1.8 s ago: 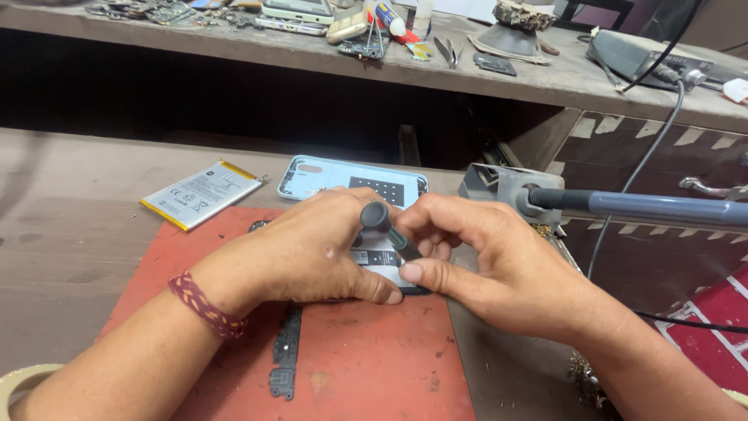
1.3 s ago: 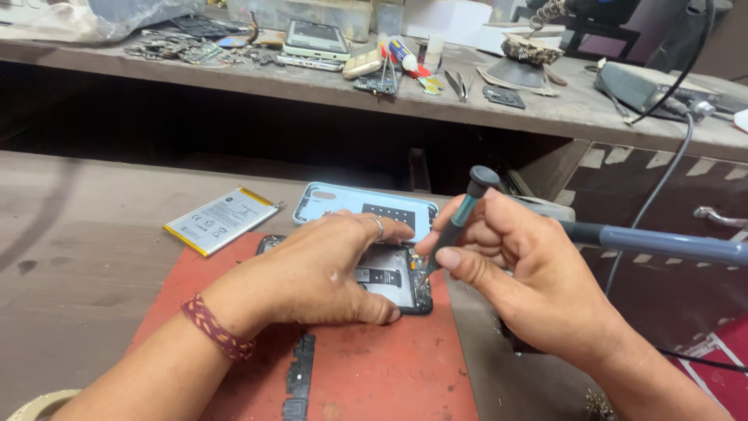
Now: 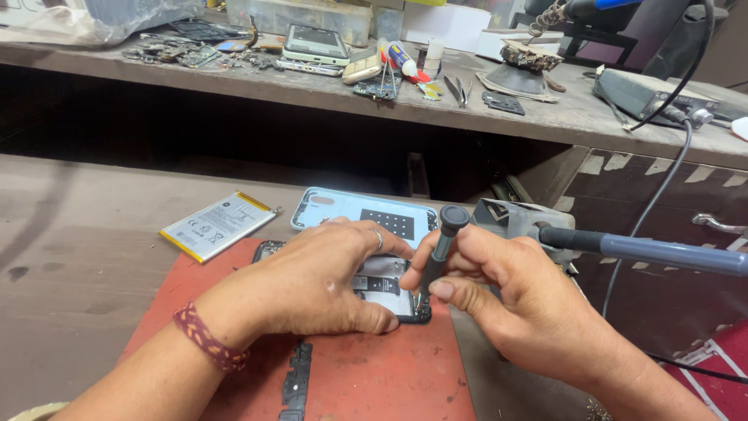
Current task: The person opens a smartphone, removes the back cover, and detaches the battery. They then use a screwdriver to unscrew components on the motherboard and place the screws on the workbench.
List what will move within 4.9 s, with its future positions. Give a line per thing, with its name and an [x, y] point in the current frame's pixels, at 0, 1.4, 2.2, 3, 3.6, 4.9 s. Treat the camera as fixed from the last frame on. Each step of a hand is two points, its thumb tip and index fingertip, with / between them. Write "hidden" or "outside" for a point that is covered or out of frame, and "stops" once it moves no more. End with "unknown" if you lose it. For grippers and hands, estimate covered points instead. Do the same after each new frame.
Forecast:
black and teal precision screwdriver: [436, 260] [422, 252] [419, 252] [417, 246] [414, 249] [441, 243]
left hand: [386, 330]/[406, 251] [429, 261]/[424, 249] [433, 256]/[413, 241] [434, 254]/[411, 235] [432, 259]/[418, 235] [394, 277]/[398, 269]
right hand: [438, 288]/[417, 275] [443, 275]/[418, 253] [431, 275]/[417, 233] [414, 290]/[408, 262] [420, 285]/[405, 253] [434, 269]/[424, 247]

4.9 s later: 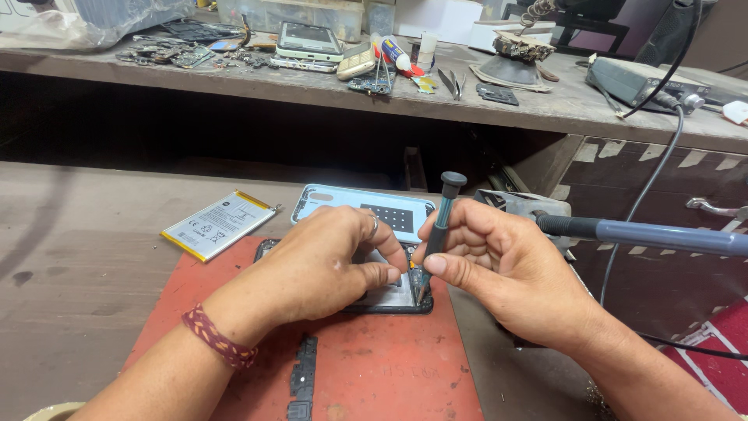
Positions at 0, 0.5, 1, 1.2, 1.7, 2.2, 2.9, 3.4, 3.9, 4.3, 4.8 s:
black and teal precision screwdriver: [437, 236] [434, 240] [443, 236] [449, 233] [439, 237] [426, 237] [372, 236] [406, 218] [420, 222] [424, 219] [422, 227]
tiny phone screw: hidden hidden [415, 301] [420, 301] [417, 302] [345, 261] [240, 271] hidden hidden hidden hidden
left hand: [392, 272]/[395, 264] [399, 273]/[398, 264] [406, 308]/[416, 282] [413, 310]/[417, 292] [402, 300]/[403, 298] [334, 264]/[345, 248] [231, 276]/[231, 256] [292, 255]/[305, 213] [367, 318]/[382, 241] [373, 317]/[379, 256] [373, 316]/[379, 262]
right hand: [431, 263]/[421, 241] [428, 269]/[416, 245] [437, 262]/[427, 242] [439, 258]/[434, 239] [427, 261]/[424, 242] [424, 272]/[418, 253] [374, 267]/[378, 240] [405, 247]/[399, 228] [409, 246]/[412, 235] [413, 244]/[417, 229] [417, 250]/[407, 241]

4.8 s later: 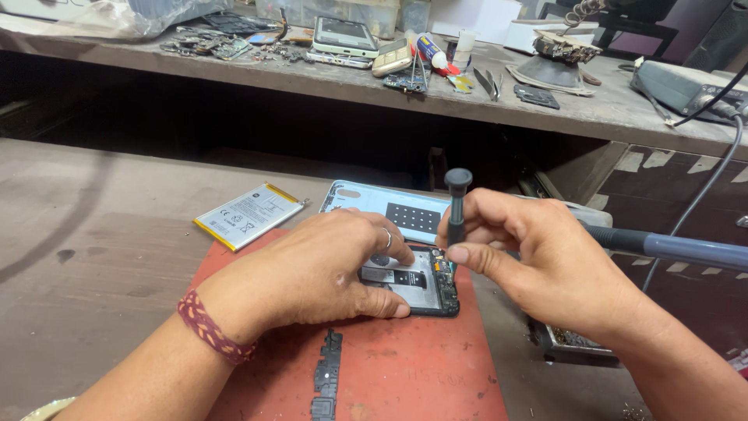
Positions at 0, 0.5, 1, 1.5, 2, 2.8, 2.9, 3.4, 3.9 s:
black and teal precision screwdriver: [456, 228] [458, 229] [470, 224] [482, 224] [486, 220] [475, 224] [477, 222] [467, 220] [465, 222]
left hand: [400, 318]/[408, 262] [409, 307]/[415, 246] [478, 205]/[491, 182] [501, 205]/[482, 193] [500, 197]/[514, 167] [495, 208]/[473, 196] [497, 208]/[491, 190] [491, 208]/[462, 198] [473, 211]/[463, 199]
right hand: [450, 253]/[439, 242] [465, 251]/[445, 245] [460, 250]/[456, 232] [459, 253]/[459, 230] [474, 249]/[464, 240] [461, 259]/[456, 241] [470, 254]/[457, 234] [463, 260]/[449, 240] [464, 249]/[439, 226]

